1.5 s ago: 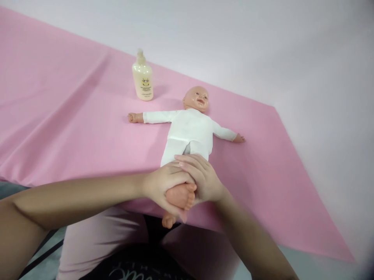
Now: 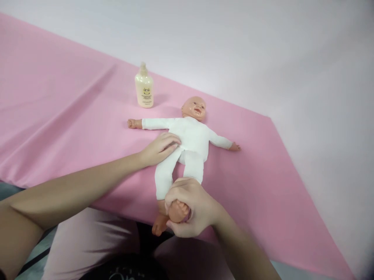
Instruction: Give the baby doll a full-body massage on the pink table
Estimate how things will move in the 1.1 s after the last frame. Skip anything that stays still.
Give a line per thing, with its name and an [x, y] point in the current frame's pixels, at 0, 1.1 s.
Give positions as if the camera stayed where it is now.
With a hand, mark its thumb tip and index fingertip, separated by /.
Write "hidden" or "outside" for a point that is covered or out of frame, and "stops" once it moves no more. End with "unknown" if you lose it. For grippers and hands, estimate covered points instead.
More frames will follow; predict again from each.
right hand: [167, 222]/[169, 208] [205, 169]/[195, 162]

